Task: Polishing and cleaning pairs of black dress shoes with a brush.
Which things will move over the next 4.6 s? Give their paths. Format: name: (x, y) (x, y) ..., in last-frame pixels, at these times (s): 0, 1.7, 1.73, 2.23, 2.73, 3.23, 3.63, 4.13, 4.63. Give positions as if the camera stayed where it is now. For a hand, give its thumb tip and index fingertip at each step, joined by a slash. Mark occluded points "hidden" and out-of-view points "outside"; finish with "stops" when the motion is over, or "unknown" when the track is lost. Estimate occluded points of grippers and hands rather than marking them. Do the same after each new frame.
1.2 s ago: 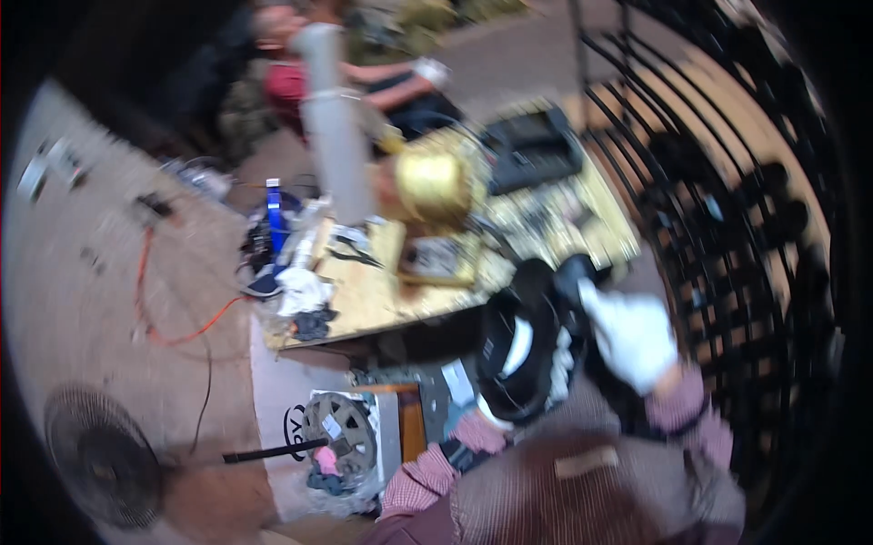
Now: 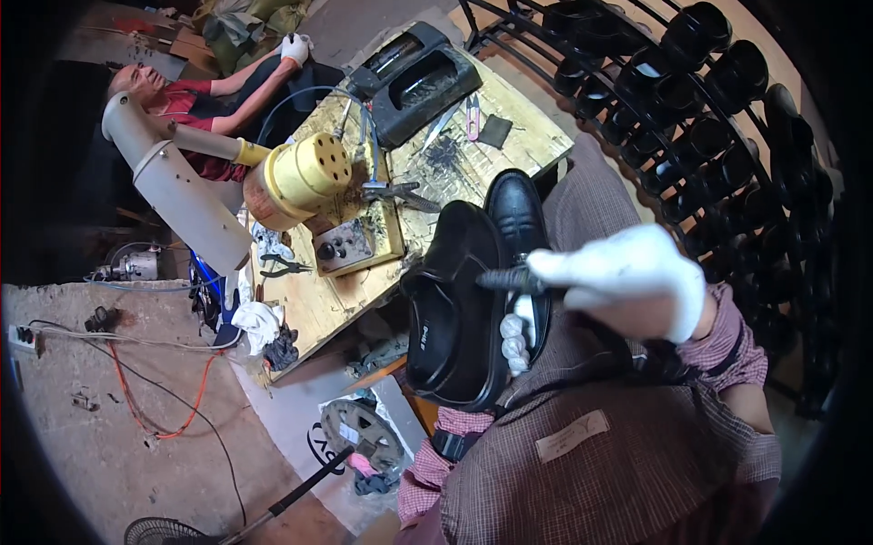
black leather loafer: (457, 307) (416, 331) (414, 332) (361, 350) (332, 327) (348, 316) (404, 347) (425, 354) (432, 347)
black leather loafer: (520, 238) (520, 238) (520, 238) (529, 263) (503, 262) (535, 290) stops
wooden-handled polishing brush: (516, 279) hidden hidden (469, 149) (469, 149) (469, 149) (451, 173) (445, 306) (454, 316)
left hand: (449, 313)/(510, 287) (415, 355)/(470, 329) (413, 355)/(468, 329) (375, 358)/(415, 348) (325, 347)/(372, 307) (339, 342)/(353, 314) (431, 357)/(457, 338) (439, 358)/(507, 363) (437, 368)/(506, 365)
right hand: (558, 280)/(528, 246) (452, 233)/(426, 181) (456, 297)/(418, 237) (555, 276)/(561, 222) (532, 274)/(527, 228) (497, 172)/(477, 127) (503, 216)/(478, 173) (501, 308)/(455, 262) (510, 308)/(462, 265)

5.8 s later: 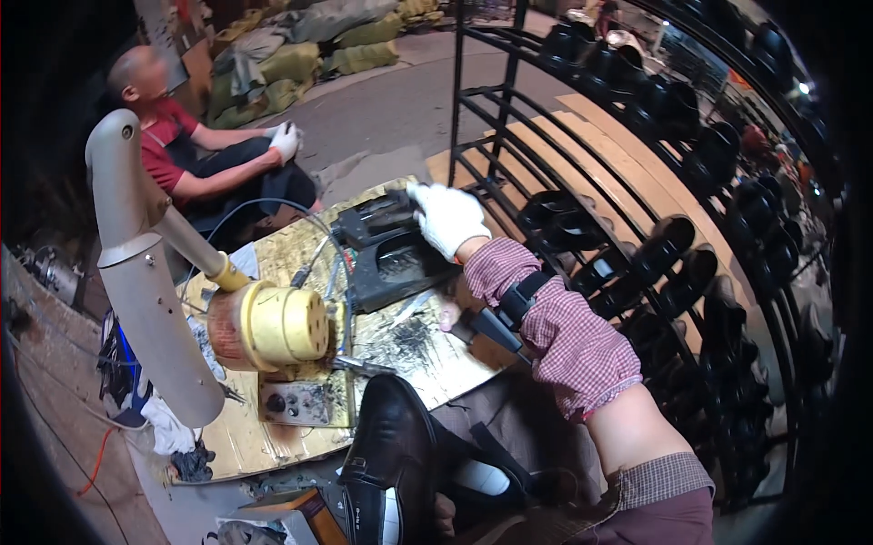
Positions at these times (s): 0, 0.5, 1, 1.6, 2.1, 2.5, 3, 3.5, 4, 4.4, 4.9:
black leather loafer: (389, 461) (394, 501) (393, 516) (399, 519) (401, 515) (397, 520) (372, 528) (375, 527) (381, 529) (387, 528) (286, 490)
wooden-handled polishing brush: (398, 202) (426, 449) (441, 446) (437, 477) (444, 459) (439, 493) (443, 523) (413, 532) (434, 504) (421, 498) (432, 363)
left hand: (395, 481)/(443, 496) (398, 502)/(435, 521) (395, 523)/(441, 528) (417, 532)/(466, 543) (395, 521)/(463, 533) (397, 524)/(446, 541) outside (410, 544)/(448, 537) outside/(444, 544) (390, 541)/outside (302, 491)/(329, 485)
right hand: (416, 208)/(411, 186) (467, 455)/(446, 428) (479, 467)/(457, 438) (483, 477)/(463, 446) (488, 478)/(472, 446) (487, 488)/(465, 462) (475, 520)/(447, 486) (457, 530)/(430, 504) (466, 518)/(444, 483) (468, 527)/(438, 502) (464, 330)/(452, 304)

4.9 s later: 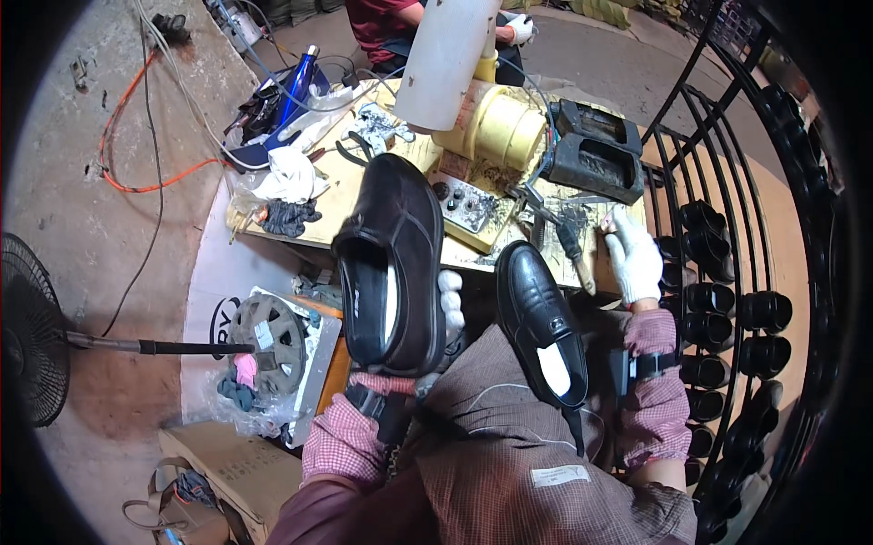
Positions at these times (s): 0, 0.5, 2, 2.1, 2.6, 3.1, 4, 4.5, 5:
black leather loafer: (391, 266) (478, 342) (469, 355) (461, 353) (462, 343) (445, 332) (530, 327) (523, 311) (530, 323)
black leather loafer: (539, 324) (539, 324) (539, 324) (539, 324) (539, 324) (528, 319) (599, 371) (579, 360) (579, 360)
left hand: (405, 276)/(437, 284) (488, 382)/(499, 392) (473, 366)/(503, 382) (472, 363)/(502, 379) (461, 356)/(493, 372) (455, 351)/(487, 367) (490, 375)/(500, 353) (520, 311)/(541, 305) (522, 314)/(543, 311)
right hand: (608, 247)/(612, 220) (603, 258)/(614, 221) (548, 356)/(549, 339) (555, 358)/(551, 339) (571, 300)/(573, 291) (542, 359)/(551, 351) (604, 381)/(601, 371) (544, 301)/(551, 292) (537, 346)/(543, 342)

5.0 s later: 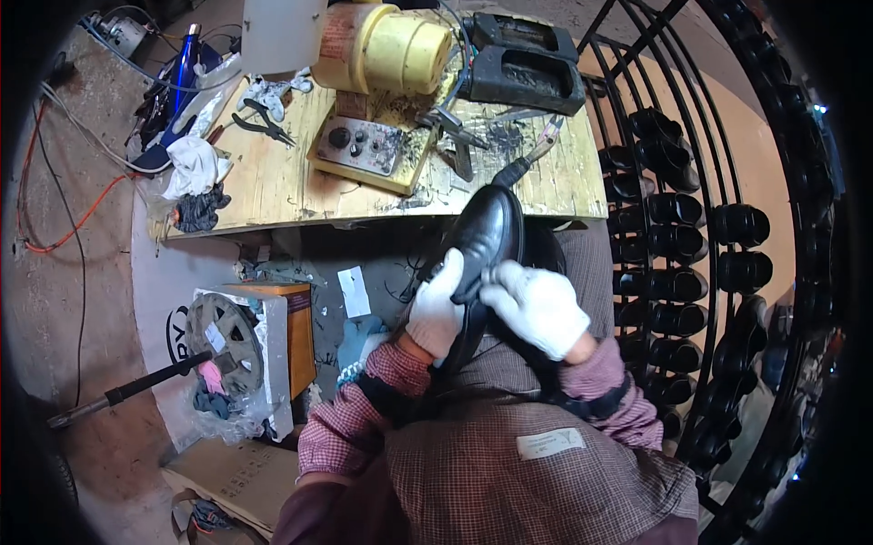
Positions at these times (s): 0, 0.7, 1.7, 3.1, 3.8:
wooden-handled polishing brush: (524, 163) (507, 177) (560, 51) (530, 153) (519, 193)
left hand: (461, 258)/(486, 248) (416, 243)/(468, 244) (460, 260)/(481, 261) (435, 231)/(492, 233) (397, 257)/(460, 245)
right hand: (486, 291)/(492, 284) (529, 160)/(515, 148) (573, 79)/(577, 58) (547, 175)/(551, 156) (543, 334)/(559, 282)

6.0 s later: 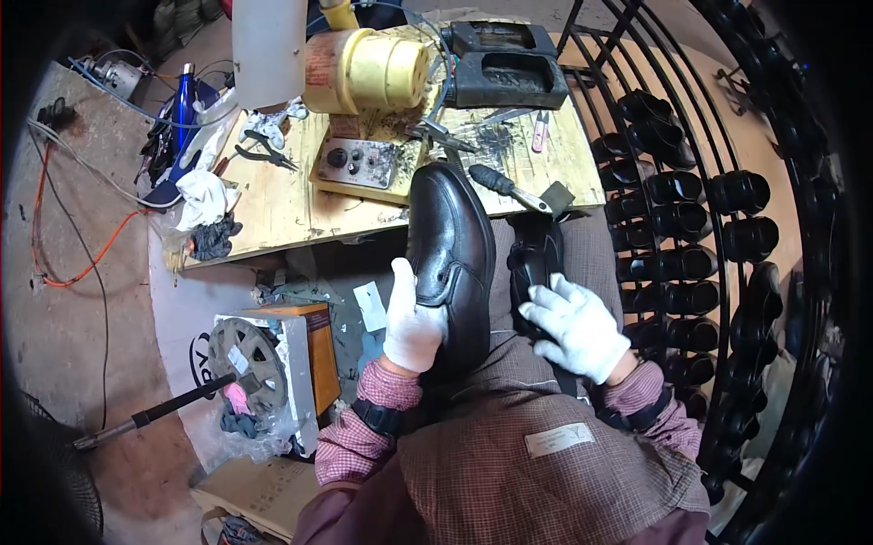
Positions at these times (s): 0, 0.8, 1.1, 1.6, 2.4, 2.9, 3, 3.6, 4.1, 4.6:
black leather loafer: (450, 266) (452, 262) (440, 261) (454, 262) (476, 261) (421, 271) (379, 292) (431, 281) (721, 128) (766, 108)
black leather loafer: (537, 272) (552, 328) (552, 328) (552, 328) (563, 309) (520, 230) (499, 255) (509, 240) (734, 148) (770, 146)
wooden-handled polishing brush: (505, 187) (490, 177) (502, 163) (528, 134) (492, 147) stops
left hand: (398, 259)/(451, 244) (412, 248)/(457, 235) (400, 248)/(459, 231) (405, 247)/(464, 228) (473, 289)/(476, 271) (345, 302)/(431, 267) (332, 304)/(406, 272) (373, 288)/(415, 286) (413, 290)/(439, 266) (432, 297)/(466, 269)
right hand: (539, 348)/(530, 308) (515, 199)/(507, 160) (529, 225)/(521, 173) (543, 170)/(545, 127) (587, 307)/(586, 260) (479, 319)/(477, 250) (440, 331)/(447, 294) (463, 291)/(469, 284) (670, 133)/(670, 141) (717, 119)/(738, 116)

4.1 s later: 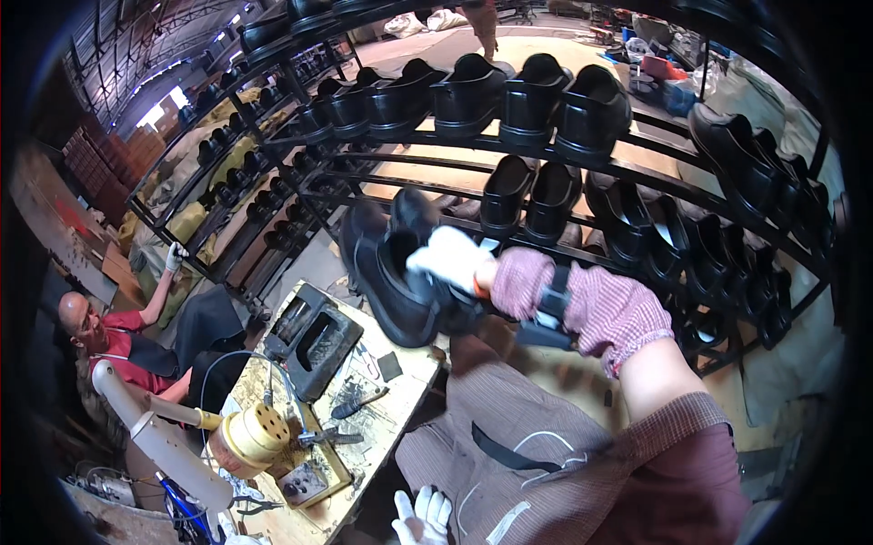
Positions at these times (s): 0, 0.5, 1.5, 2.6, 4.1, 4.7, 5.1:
black leather loafer: (385, 275) (406, 177) hidden hidden (428, 178) stops
black leather loafer: (426, 238) (460, 167) hidden hidden (493, 185) stops
black leather loafer: (506, 193) (506, 193) (405, 494) (397, 513) (412, 444) (410, 446) (474, 228)
black leather loafer: (552, 202) (552, 202) (396, 477) (404, 478) (479, 355) (572, 210) (572, 210)
left hand: (404, 516)/(404, 492) (402, 518)/(406, 487) outside/(366, 508) outside/(363, 501) (380, 477)/(417, 436) (389, 466)/(424, 430) (373, 486)/(383, 448)
right hand: (413, 266)/(425, 261) (430, 192)/(439, 160) (505, 507)/(460, 512) (519, 444)/(464, 455) (524, 451)/(517, 413) (508, 452)/(455, 405) (481, 286)/(498, 264)

